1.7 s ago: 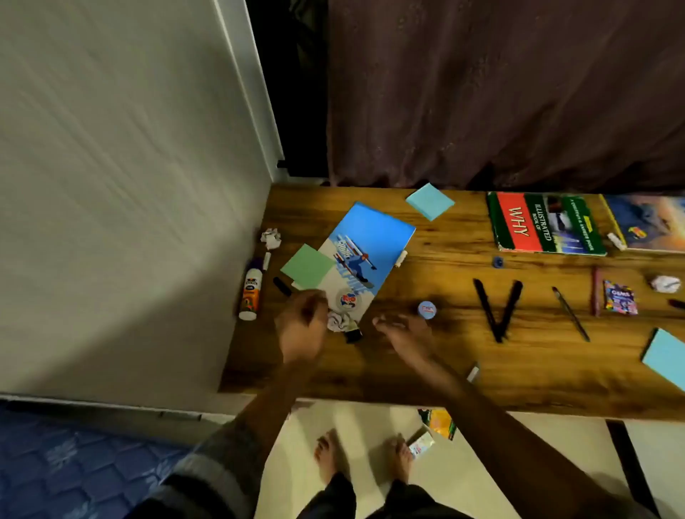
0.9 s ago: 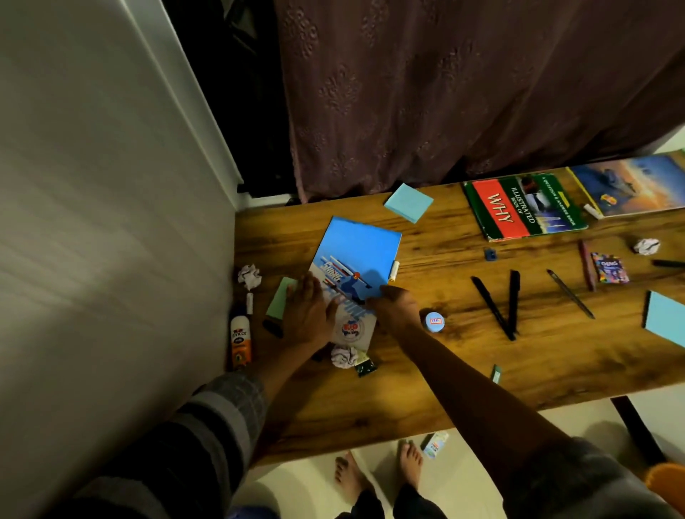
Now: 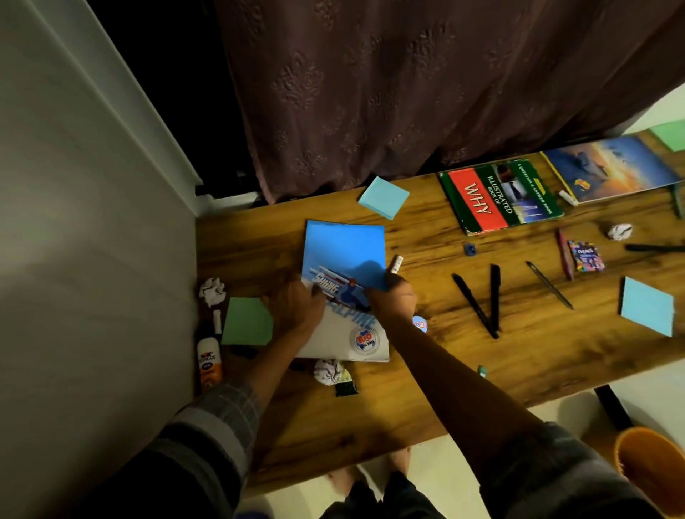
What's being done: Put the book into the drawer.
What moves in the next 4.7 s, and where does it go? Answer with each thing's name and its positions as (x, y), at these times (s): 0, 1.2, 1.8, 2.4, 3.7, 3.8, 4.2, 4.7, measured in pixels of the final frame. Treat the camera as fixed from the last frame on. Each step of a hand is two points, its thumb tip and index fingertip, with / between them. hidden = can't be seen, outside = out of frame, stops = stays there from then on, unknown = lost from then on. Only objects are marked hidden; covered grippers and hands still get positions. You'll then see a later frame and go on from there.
blue skiing notebook: (344, 290) (290, 428) (342, 410) (361, 347) stops
small white eraser: (397, 264) (457, 292) stops
left hand: (318, 286)/(301, 283) (241, 450)/(228, 431) (303, 428)/(301, 423) (322, 357)/(320, 353) (317, 484)/(350, 470) (320, 489)/(353, 472) (294, 475)/(327, 445) (282, 480)/(316, 434)
right hand: (368, 292)/(377, 279) (333, 383)/(331, 366) (378, 375)/(375, 362) (398, 327)/(402, 317) (455, 451)/(432, 470) (464, 455)/(435, 473) (464, 414)/(424, 407) (469, 417)/(425, 408)

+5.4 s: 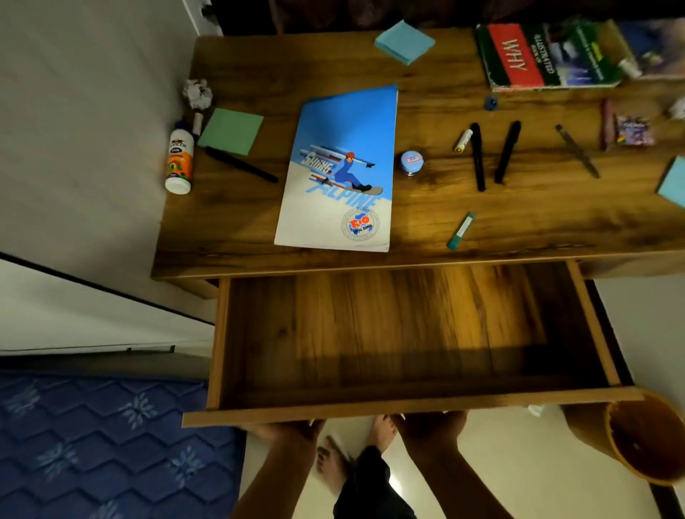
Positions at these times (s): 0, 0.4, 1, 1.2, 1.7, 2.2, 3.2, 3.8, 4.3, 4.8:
blue skiing notebook: (341, 168) (341, 168) (341, 168) (341, 168) (342, 172) (335, 180) (324, 354) (307, 341) (303, 342) (300, 336)

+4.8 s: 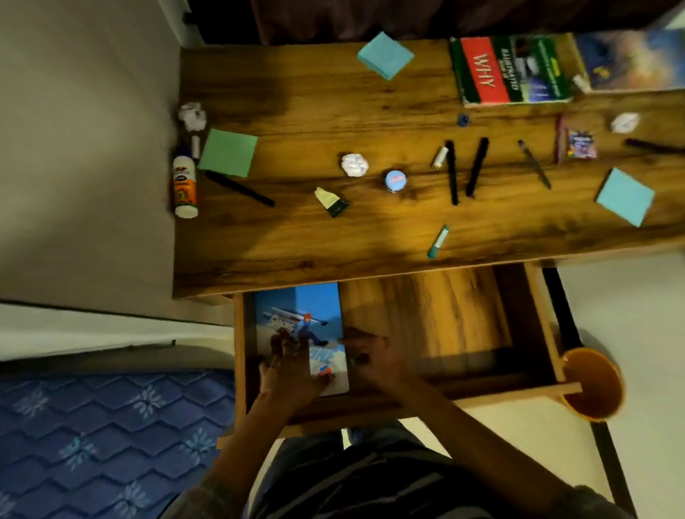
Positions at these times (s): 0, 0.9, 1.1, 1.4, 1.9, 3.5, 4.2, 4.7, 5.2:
green and red WHY book: (510, 70) (510, 70) (510, 70) (510, 70) (510, 70) (517, 72) (503, 78) (505, 71) (552, 92)
left hand: (333, 370)/(304, 329) (541, 454)/(510, 386) outside/(600, 439) outside/(666, 426) outside (531, 42)/(521, 37) (504, 49)/(490, 38) outside/(504, 4) (551, 21)/(511, 48)
right hand: (349, 364)/(342, 344) (616, 481)/(604, 436) outside outside outside (578, 63)/(554, 83) (557, 62)/(535, 88) unknown

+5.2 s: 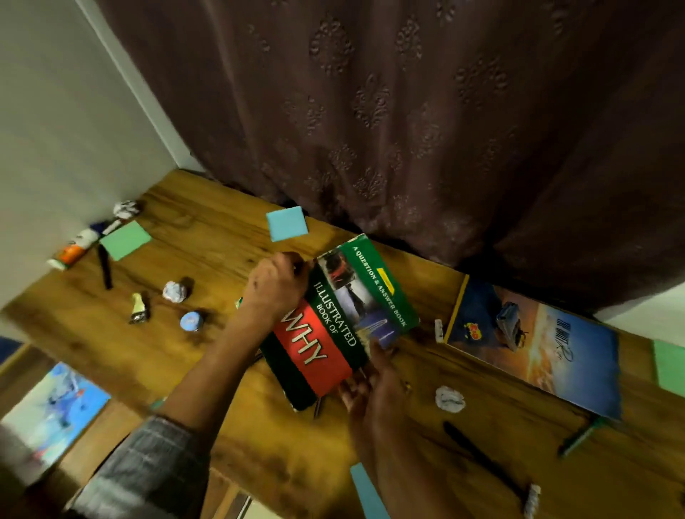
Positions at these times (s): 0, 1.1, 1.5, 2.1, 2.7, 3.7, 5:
green and red WHY book: (330, 321) outside outside outside (113, 459) (99, 458) (103, 461)
left hand: (313, 260)/(296, 265) outside/(4, 499) outside/(10, 484) outside (67, 432)/(75, 436) (58, 456)/(63, 449) outside
right hand: (366, 342)/(365, 336) outside outside outside (137, 474)/(148, 464) (99, 471)/(132, 475) outside

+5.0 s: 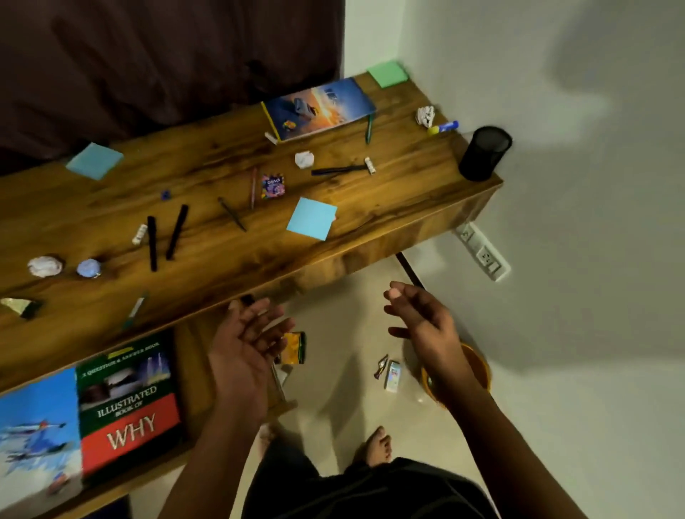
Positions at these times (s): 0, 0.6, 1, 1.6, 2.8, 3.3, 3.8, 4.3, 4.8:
The Quiet Ride sunset notebook: (319, 109) (319, 109) (319, 109) (322, 109) (321, 47) (147, 98) (74, 392) outside outside
left hand: (233, 308)/(267, 304) (224, 156)/(254, 157) (291, 89)/(293, 92) (312, 94)/(307, 97) (282, 22)/(287, 5) (120, 136)/(108, 127) (122, 444)/(101, 457) outside outside
right hand: (395, 293)/(392, 285) (397, 166)/(387, 176) (381, 125)/(372, 139) (342, 109)/(335, 119) (334, 80)/(329, 86) (207, 75)/(202, 81) (109, 290)/(105, 295) outside outside

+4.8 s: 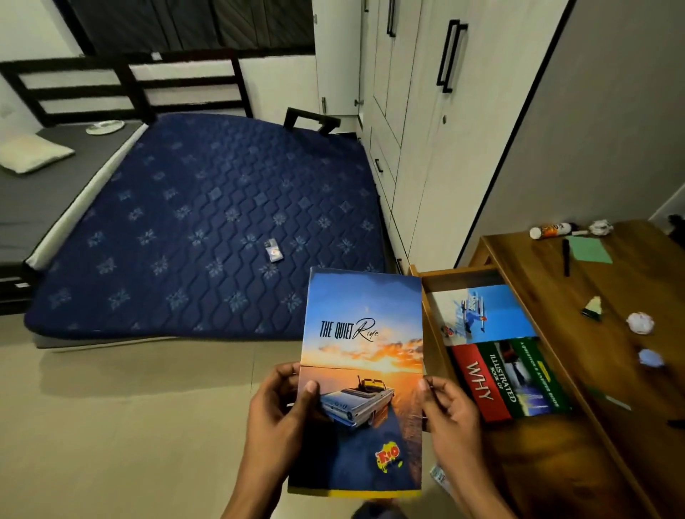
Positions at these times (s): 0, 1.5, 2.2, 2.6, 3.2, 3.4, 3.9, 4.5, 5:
The Quiet Ride sunset notebook: (361, 380) (466, 307) (476, 321) (469, 313) stops
wooden desk drawer: (514, 391) (514, 391) (514, 391) (514, 391) (514, 391) (514, 391) (514, 391) (514, 391) (498, 367)
left hand: (312, 386)/(309, 375) (453, 279)/(453, 282) (470, 314)/(473, 317) (459, 312)/(466, 310) (443, 321)/(456, 315) (445, 321)/(453, 321) (450, 293)/(454, 303) (434, 266)/(425, 297) (442, 259)/(455, 302)
right hand: (418, 384)/(415, 384) (484, 334)/(485, 332) (500, 339)/(500, 347) (490, 329)/(482, 333) (463, 326)/(495, 322) (463, 319)/(491, 321) (463, 325)/(485, 335) (504, 491)/(452, 461) outside/(514, 511)

